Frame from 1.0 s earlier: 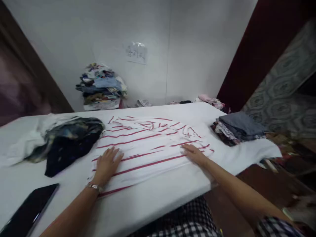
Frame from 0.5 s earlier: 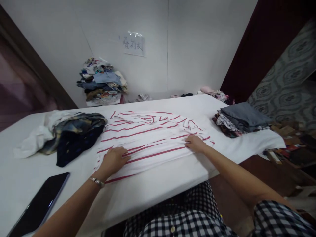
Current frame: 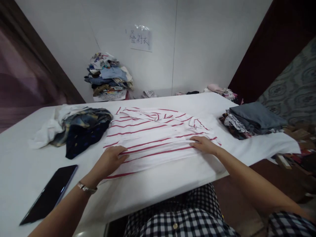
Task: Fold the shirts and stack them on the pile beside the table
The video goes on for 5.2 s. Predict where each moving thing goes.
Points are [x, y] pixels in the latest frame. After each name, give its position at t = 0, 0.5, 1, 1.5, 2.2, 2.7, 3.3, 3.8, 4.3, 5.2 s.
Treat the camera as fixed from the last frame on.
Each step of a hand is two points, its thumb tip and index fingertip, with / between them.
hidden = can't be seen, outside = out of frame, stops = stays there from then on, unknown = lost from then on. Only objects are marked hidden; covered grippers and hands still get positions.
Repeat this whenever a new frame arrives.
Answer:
white shirt with red stripes: [156, 137] [155, 138] [155, 134] [151, 132] [153, 134] [156, 136] [159, 136] [153, 140] [153, 140] [160, 142]
left hand: [129, 155]/[128, 154] [126, 156]/[123, 158] [121, 156]/[117, 157] [136, 146]/[137, 141] [129, 163]/[133, 160] [138, 154]/[138, 149] [134, 147]/[132, 139] stops
right hand: [191, 144]/[189, 142] [186, 144]/[187, 145] [191, 139]/[190, 140] [186, 133]/[184, 131] [215, 137]/[209, 135] [193, 142]/[189, 132] [185, 138]/[182, 133] [163, 112]/[163, 110] [158, 109]/[156, 110] unknown

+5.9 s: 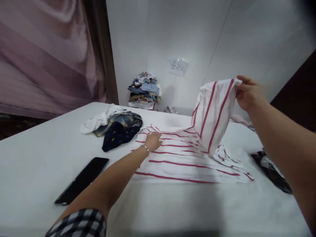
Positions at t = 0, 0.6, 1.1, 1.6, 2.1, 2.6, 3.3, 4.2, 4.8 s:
white shirt with red stripes: [190, 153] [189, 149] [189, 158] [190, 160] [185, 160] [180, 159] [170, 161] [175, 161] [177, 161]
left hand: [161, 141]/[162, 136] [160, 123]/[160, 126] [155, 151]/[157, 152] [167, 141]/[167, 144] [173, 140]/[172, 139] [158, 129]/[150, 112] [153, 139]/[147, 138] [163, 150]/[161, 147] [159, 150]/[157, 145]
right hand: [232, 86]/[236, 78] [240, 80]/[243, 71] [275, 112]/[286, 102] [244, 118]/[247, 109] [210, 142]/[203, 136] [215, 146]/[213, 146] [213, 132]/[210, 132] [222, 148]/[224, 148] [225, 148]/[221, 143]

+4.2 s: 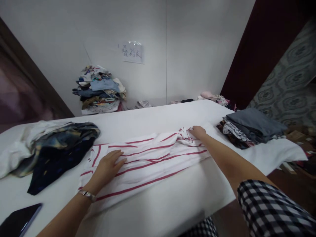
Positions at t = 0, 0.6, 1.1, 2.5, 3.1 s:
white shirt with red stripes: [146, 163] [147, 163] [152, 160] [151, 162] [158, 160]
left hand: [125, 159]/[124, 155] [120, 161]/[119, 155] [111, 153]/[112, 149] [112, 151]/[111, 147] [92, 161]/[88, 164]
right hand: [192, 130]/[194, 130] [193, 130]/[190, 126] [178, 133]/[177, 130] [167, 135]/[165, 131] [163, 150]/[163, 142]

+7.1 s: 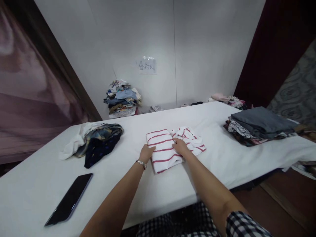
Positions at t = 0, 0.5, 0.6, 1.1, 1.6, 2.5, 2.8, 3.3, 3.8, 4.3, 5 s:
white shirt with red stripes: [170, 148] [166, 151] [165, 151] [166, 150] [168, 150] [164, 141] [163, 153] [162, 153] [162, 153] stops
left hand: [156, 148]/[150, 144] [149, 149]/[143, 147] [148, 149]/[143, 147] [147, 147]/[138, 145] [164, 141]/[164, 133] [149, 153]/[148, 154] [148, 159]/[150, 156] [146, 154]/[146, 153] [147, 158]/[145, 152] [161, 158]/[161, 149] [152, 151]/[150, 144]
right hand: [174, 144]/[171, 139] [180, 166]/[181, 164] [177, 161]/[179, 160] [181, 158]/[184, 152] [174, 155]/[174, 155] [183, 150]/[181, 150] [187, 161]/[180, 153] [178, 148]/[179, 138] [182, 157]/[181, 145] [164, 161]/[163, 150] [165, 163]/[165, 152]

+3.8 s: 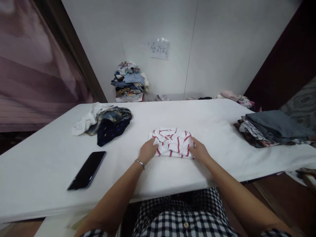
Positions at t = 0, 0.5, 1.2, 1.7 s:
left hand: [157, 144]/[154, 139] [170, 146]/[170, 138] [162, 138]/[160, 132] [159, 141]/[158, 140]
right hand: [190, 148]/[190, 137] [173, 149]/[172, 139] [174, 151]/[173, 141] [177, 150]/[174, 150]

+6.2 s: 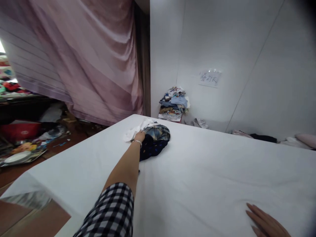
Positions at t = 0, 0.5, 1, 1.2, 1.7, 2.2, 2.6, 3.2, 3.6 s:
plain white shirt: [135, 132] [165, 122] [212, 170] [213, 177] [234, 194] [245, 192] [241, 200] [227, 217] [223, 203]
left hand: [147, 131]/[146, 131] [193, 120]/[195, 115] [250, 229]/[266, 228] outside [222, 227]/[223, 198] [215, 173]/[217, 168] [209, 155]/[206, 161] [231, 195]/[228, 178] [178, 178]/[176, 176]

